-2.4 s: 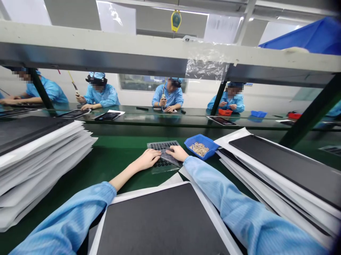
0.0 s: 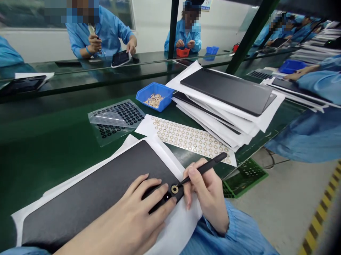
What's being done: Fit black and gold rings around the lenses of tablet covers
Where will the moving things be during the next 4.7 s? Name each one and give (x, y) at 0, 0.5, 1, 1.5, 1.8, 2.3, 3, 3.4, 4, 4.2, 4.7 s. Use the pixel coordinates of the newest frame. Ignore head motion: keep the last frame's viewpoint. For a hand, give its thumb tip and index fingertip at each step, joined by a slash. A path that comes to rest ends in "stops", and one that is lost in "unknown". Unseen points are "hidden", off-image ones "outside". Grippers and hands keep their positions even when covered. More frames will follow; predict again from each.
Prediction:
black tweezers: (204, 169) (205, 169) (205, 170) (211, 174) (212, 176) (215, 172) (143, 72) (95, 132) (104, 125) stops
gold ring: (175, 189) (174, 188) (175, 188) (177, 186) (177, 186) (182, 198) hidden hidden hidden hidden hidden
left hand: (163, 225)/(185, 206) (165, 218)/(177, 204) (159, 216)/(176, 200) (165, 210)/(179, 195) (166, 211)/(177, 193) (165, 213)/(169, 195) (86, 143)/(86, 149) (97, 145)/(94, 150) (103, 134)/(103, 138) (101, 132)/(101, 132) (104, 136)/(91, 134)
right hand: (189, 168)/(189, 177) (190, 168)/(189, 177) (189, 170)/(191, 180) (195, 173)/(193, 177) (195, 177)/(192, 181) (204, 174)/(199, 184) (145, 81)/(144, 83) (99, 136)/(104, 136) (103, 131)/(104, 134) (103, 131)/(104, 134) (105, 130)/(109, 134)

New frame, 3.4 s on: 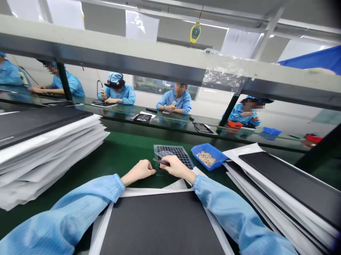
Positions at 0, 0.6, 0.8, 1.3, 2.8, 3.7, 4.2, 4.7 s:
black tweezers: (161, 162) (167, 159) (166, 159) (166, 158) outside outside outside outside
left hand: (155, 171)/(151, 174) (162, 165)/(159, 167) (161, 162)/(160, 163) (163, 167)/(157, 161) outside outside outside outside
right hand: (162, 166)/(166, 168) (164, 163)/(163, 165) (164, 164)/(163, 166) (165, 163)/(166, 167) outside outside outside outside

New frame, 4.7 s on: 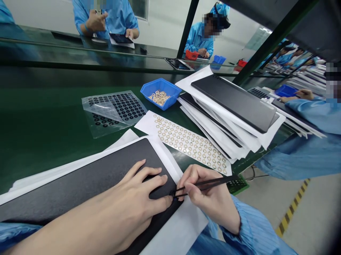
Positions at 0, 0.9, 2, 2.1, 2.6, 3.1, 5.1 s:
black tweezers: (207, 185) (204, 179) (164, 124) (133, 114) (108, 113) (159, 132) (191, 126)
black tablet cover on white paper: (91, 195) (91, 195) (91, 195) (91, 195) (91, 195) (121, 189) outside
left hand: (152, 206)/(174, 203) (151, 210)/(176, 207) (150, 212)/(157, 218) (151, 211)/(155, 219) (154, 219)/(156, 216) (126, 154)/(127, 149) (101, 118)/(102, 114)
right hand: (183, 187)/(189, 193) (183, 183)/(190, 188) (144, 132)/(155, 135) (112, 123)/(125, 125) (96, 122)/(102, 124) (151, 136)/(158, 142) (179, 118)/(179, 130)

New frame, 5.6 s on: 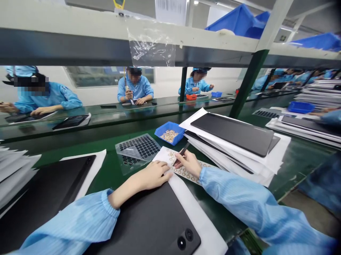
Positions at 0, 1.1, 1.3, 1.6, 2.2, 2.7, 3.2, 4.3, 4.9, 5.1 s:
black tweezers: (182, 153) (217, 211) (217, 211) (216, 210) (218, 215) (221, 219) (226, 186) (134, 155) (140, 150) (139, 150)
gold ring: hidden (191, 234) (190, 234) (190, 233) (189, 231) (190, 230) (192, 208) hidden hidden hidden
left hand: (172, 173)/(171, 172) outside/(192, 252) outside/(194, 248) outside/(192, 250) outside/(192, 241) (175, 253)/(192, 238) (164, 220)/(173, 207) (123, 169)/(116, 175) (129, 162)/(123, 168) (127, 159)/(126, 163)
right hand: (173, 154)/(178, 157) (205, 208)/(207, 219) (204, 208)/(207, 219) (203, 207)/(206, 218) (202, 215)/(204, 222) (209, 220)/(206, 224) (204, 185)/(204, 190) (132, 159)/(133, 157) (137, 153)/(138, 155) (137, 155)/(138, 157)

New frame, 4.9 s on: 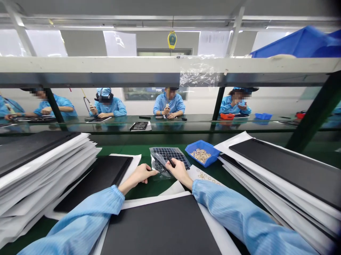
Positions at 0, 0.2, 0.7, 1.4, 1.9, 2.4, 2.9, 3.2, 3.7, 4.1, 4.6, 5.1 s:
black tweezers: (170, 162) (170, 162) (160, 162) (158, 164) (164, 162) (162, 165) (160, 168) (161, 170) (168, 154) outside outside outside
left hand: (159, 171)/(153, 175) (157, 168)/(156, 171) (157, 165)/(157, 164) (158, 169)/(156, 165) (159, 169)/(158, 171) (160, 169)/(160, 170) (161, 169)/(160, 173) (161, 171)/(160, 173) (160, 171)/(158, 176) (177, 198)/(169, 200) outside outside
right hand: (167, 164)/(168, 167) (167, 166)/(167, 168) (158, 163)/(159, 166) (160, 167)/(160, 168) (162, 166)/(164, 169) (161, 168)/(161, 170) (164, 169)/(161, 170) (164, 171)/(163, 172) (165, 160)/(166, 163) outside outside outside

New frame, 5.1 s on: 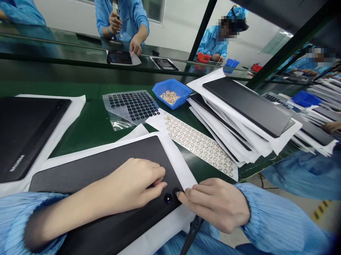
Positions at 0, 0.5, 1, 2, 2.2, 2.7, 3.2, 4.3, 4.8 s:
black tweezers: (192, 234) (221, 189) (216, 192) (212, 187) (211, 186) (211, 185) (210, 185) (207, 176) (183, 123)
left hand: (163, 182)/(151, 188) (162, 208)/(182, 202) (158, 205)/(179, 197) (160, 206)/(175, 201) (159, 206)/(175, 200) (160, 206)/(176, 201) (160, 206)/(174, 202) (159, 204)/(174, 205) (158, 231)/(161, 228)
right hand: (195, 204)/(175, 203) (205, 179)/(195, 188) (190, 183)/(191, 195) (187, 181)/(192, 193) (185, 183)/(191, 193) (185, 184)/(192, 192) (186, 183)/(192, 192) (189, 182)/(189, 184) (160, 131)/(169, 134)

